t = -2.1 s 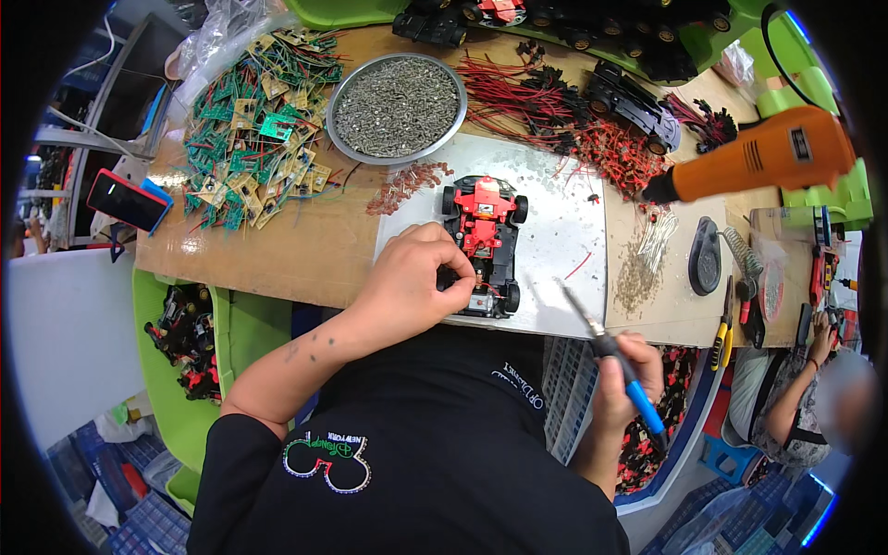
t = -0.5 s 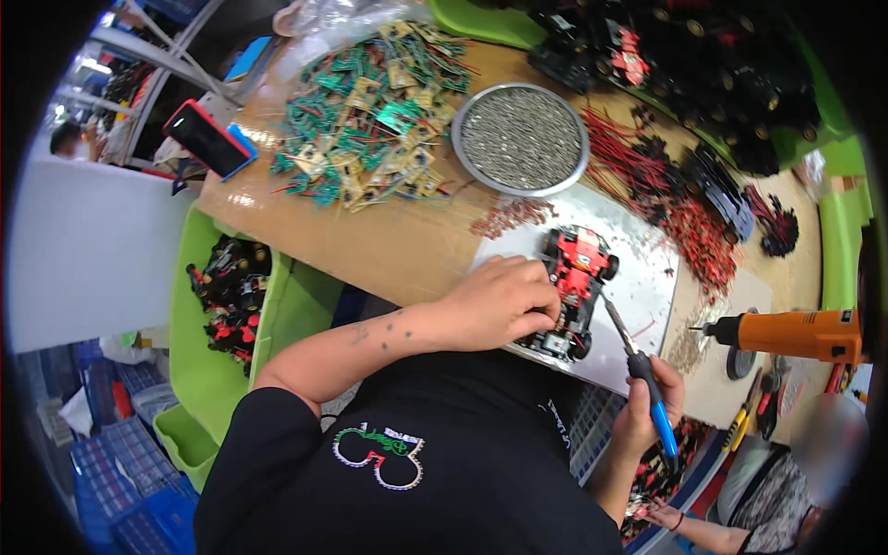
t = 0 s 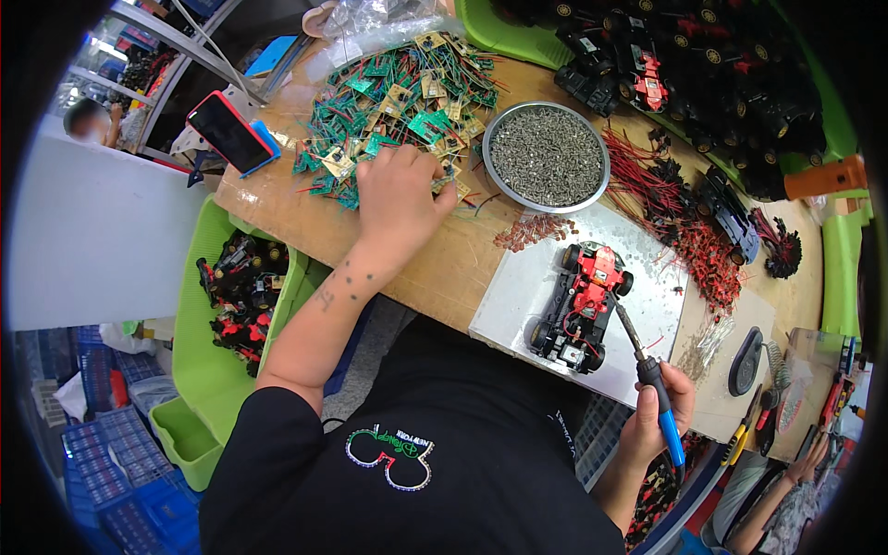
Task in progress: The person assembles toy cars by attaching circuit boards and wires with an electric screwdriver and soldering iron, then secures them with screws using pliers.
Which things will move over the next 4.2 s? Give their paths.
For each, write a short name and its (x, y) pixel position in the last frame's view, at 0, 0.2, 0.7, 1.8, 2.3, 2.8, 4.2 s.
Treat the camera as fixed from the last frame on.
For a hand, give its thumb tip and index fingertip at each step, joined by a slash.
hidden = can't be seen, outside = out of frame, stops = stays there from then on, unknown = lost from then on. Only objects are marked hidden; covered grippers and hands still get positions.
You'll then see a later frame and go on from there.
blue-handled soldering iron: (652, 380) (663, 377) (666, 342) (655, 370) (645, 363) (637, 422) (649, 353)
green and tan circuit board with wires: hidden hidden (625, 318) (613, 352) (601, 346) (607, 337) (609, 336)
left hand: (447, 180)/(432, 175) (440, 171)/(430, 170) (578, 308)/(576, 302) (580, 350)/(587, 339) (584, 344)/(583, 336) (585, 333)/(579, 327) (581, 324)/(589, 316)
right hand: (643, 393)/(664, 365) (651, 391)/(675, 362) (615, 339)/(656, 309) (622, 361)/(646, 338) (613, 358)/(632, 336) (612, 429)/(638, 403) (616, 344)/(640, 320)

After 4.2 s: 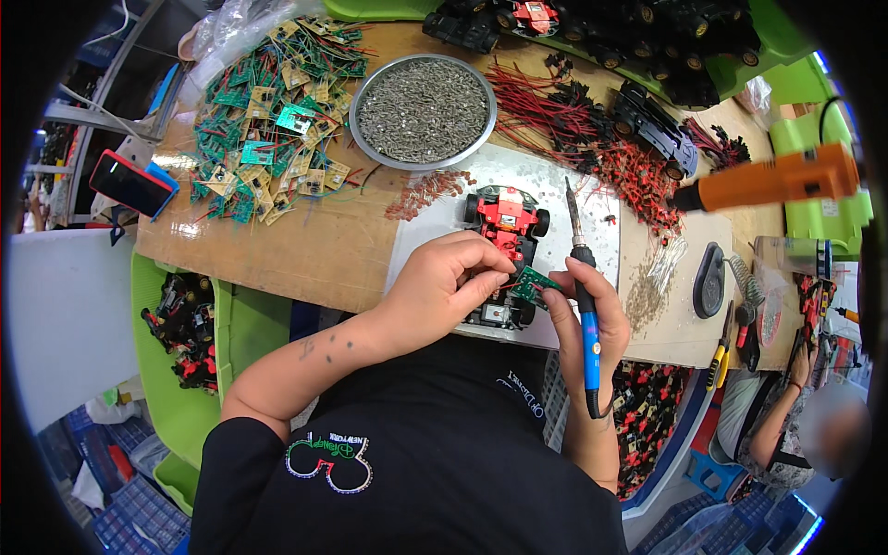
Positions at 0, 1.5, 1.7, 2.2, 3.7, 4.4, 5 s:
blue-handled soldering iron: (586, 296) (567, 359) (565, 359) (584, 272) (561, 280) (550, 268) (575, 304)
green and tan circuit board with wires: (534, 286) (526, 264) (527, 264) (526, 267) (461, 301) (495, 313) (489, 311)
left hand: (499, 280)/(506, 269) (503, 263)/(500, 261) (503, 265)/(500, 262) (505, 267)/(502, 266) (485, 274)/(486, 272) stops
right hand: (545, 292)/(565, 261) (550, 356)/(567, 337) (550, 354)/(563, 337) (540, 280)/(573, 229) (540, 271)/(541, 237) (517, 263)/(530, 225) (552, 298)/(572, 262)

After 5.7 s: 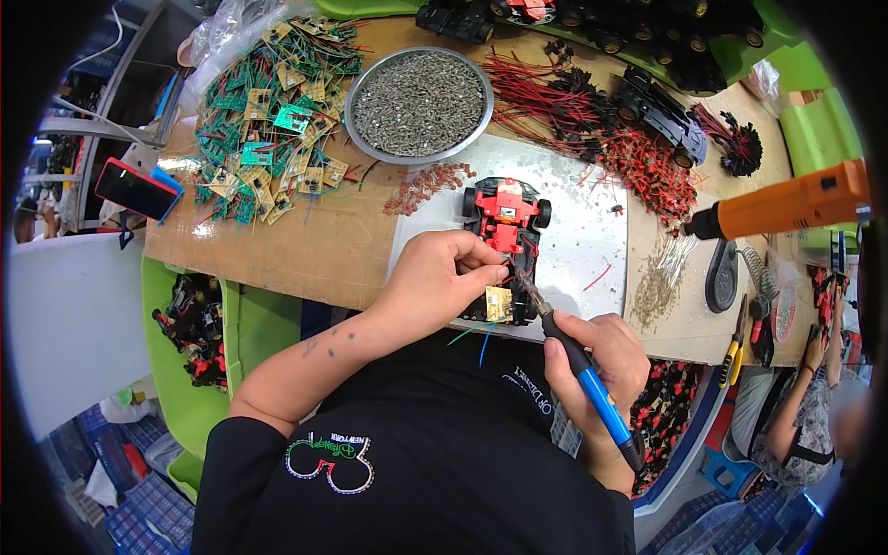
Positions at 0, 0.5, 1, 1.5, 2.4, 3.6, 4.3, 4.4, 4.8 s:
blue-handled soldering iron: (572, 351) (591, 347) (589, 349) (571, 344) (553, 307) (592, 300) stops
green and tan circuit board with wires: (499, 304) (502, 304) (498, 301) (494, 302) (504, 287) (492, 278) (498, 284) (498, 284) (486, 278)
left hand: (500, 272)/(495, 268) (502, 271)/(495, 267) (497, 267)/(492, 261) (485, 271)/(480, 269) (484, 268)/(483, 259) (498, 227)/(482, 230) (498, 229)/(482, 229) (498, 229)/(482, 230) (485, 226)/(476, 226)
right hand: (555, 343)/(564, 319) (569, 338)/(583, 312) (567, 341)/(579, 316) (550, 335)/(559, 310) (510, 306)/(524, 277) (567, 292)/(583, 270) stops

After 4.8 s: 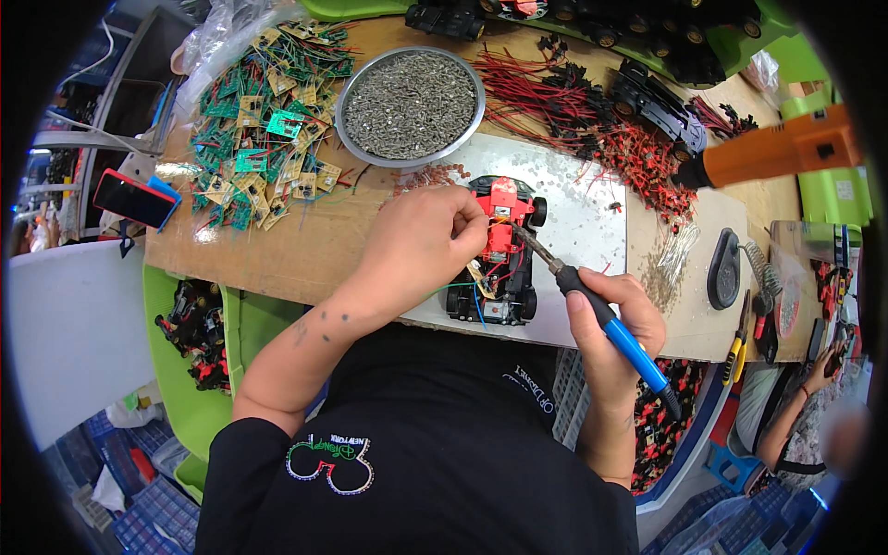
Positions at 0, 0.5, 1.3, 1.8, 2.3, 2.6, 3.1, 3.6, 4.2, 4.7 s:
blue-handled soldering iron: (592, 304) (574, 293) (592, 302) (601, 339) (603, 364) (593, 386) (583, 382) (589, 383) (595, 386) (584, 394)
left hand: (479, 227)/(471, 227) (481, 226)/(474, 226) (481, 226)/(472, 226) (480, 223)/(471, 221) (467, 304)/(478, 296) (478, 307)/(480, 303) (483, 308)/(483, 306) (481, 310)/(483, 306) (482, 336)/(485, 323) (480, 321)/(488, 313)
right hand: (568, 295)/(584, 273) (550, 286)/(563, 263) (569, 297)/(584, 274) (578, 332)/(594, 310) (583, 360)/(600, 340) (575, 381)/(589, 361) (562, 377)/(576, 360) (570, 378)/(584, 360) (574, 384)/(590, 364) (563, 387)/(577, 370)

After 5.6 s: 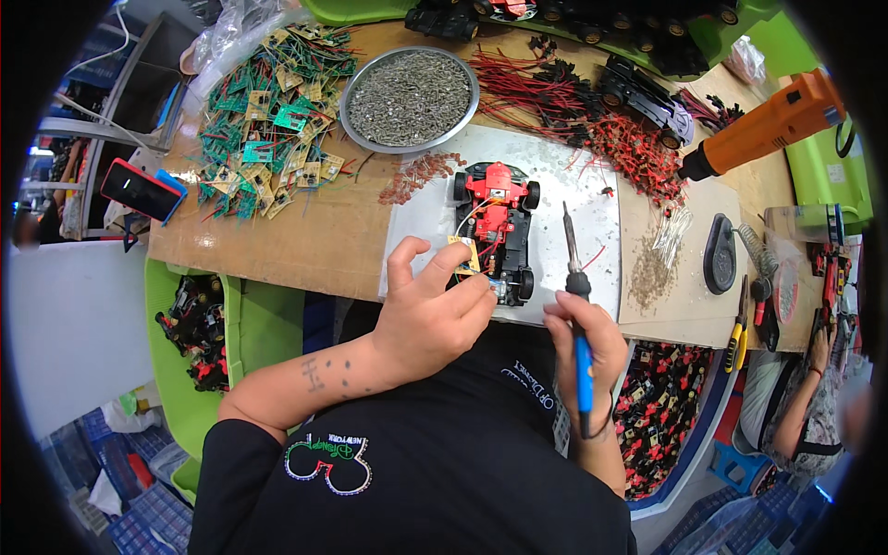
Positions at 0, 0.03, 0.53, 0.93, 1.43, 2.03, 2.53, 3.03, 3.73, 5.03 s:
blue-handled soldering iron: (580, 319) (575, 313) (553, 282) (551, 262) (549, 264) (546, 267) (547, 273) (538, 281) (570, 355) (571, 284)
red and black toy car chassis: (494, 232) (494, 232) (492, 225) (491, 202) stops
green and tan circuit board with wires: (465, 254) (463, 254) (464, 220) stops
tiny brown capacitor: hidden hidden hidden hidden hidden (446, 217) (505, 260) (496, 275) hidden hidden
left hand: (477, 303)/(482, 296) (477, 303)/(482, 296) (427, 262)/(431, 254) (396, 214)/(392, 205) (392, 204)/(393, 200) (439, 221)/(442, 212) (491, 267)/(492, 257) (481, 282)/(480, 272) (474, 270)/(477, 263) (478, 269)/(480, 263)
right hand: (536, 325)/(559, 296) (531, 317)/(553, 288) (512, 298)/(533, 263) (509, 275)/(531, 237) (507, 279)/(527, 246) (499, 264)/(515, 244) (513, 270)/(523, 255) (503, 289)/(513, 262) (547, 349)/(564, 331) (528, 283)/(550, 256)

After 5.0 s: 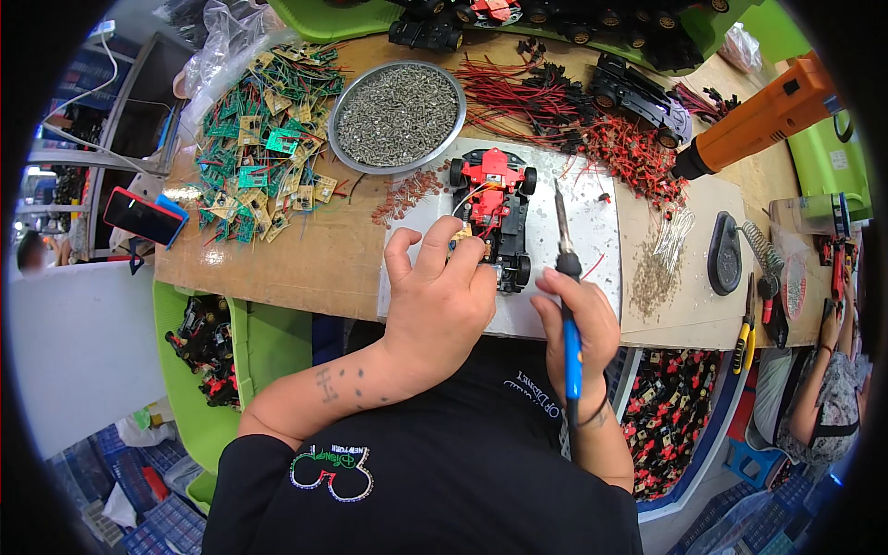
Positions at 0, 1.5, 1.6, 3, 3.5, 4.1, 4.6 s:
blue-handled soldering iron: (570, 298) (556, 280) (558, 279) (587, 342) (574, 347) (566, 336) (588, 338)
left hand: (477, 285)/(478, 279) (478, 295)/(482, 282) (479, 297)/(484, 284) (450, 292)/(454, 283) (458, 296)/(463, 288) (471, 302)/(481, 291) (475, 301)/(484, 289)
right hand: (528, 298)/(548, 270) (518, 280)/(529, 254) (524, 281)/(534, 255) (564, 337)/(581, 317) (548, 336)/(560, 324) (545, 335)/(550, 314) (557, 334)/(564, 313)

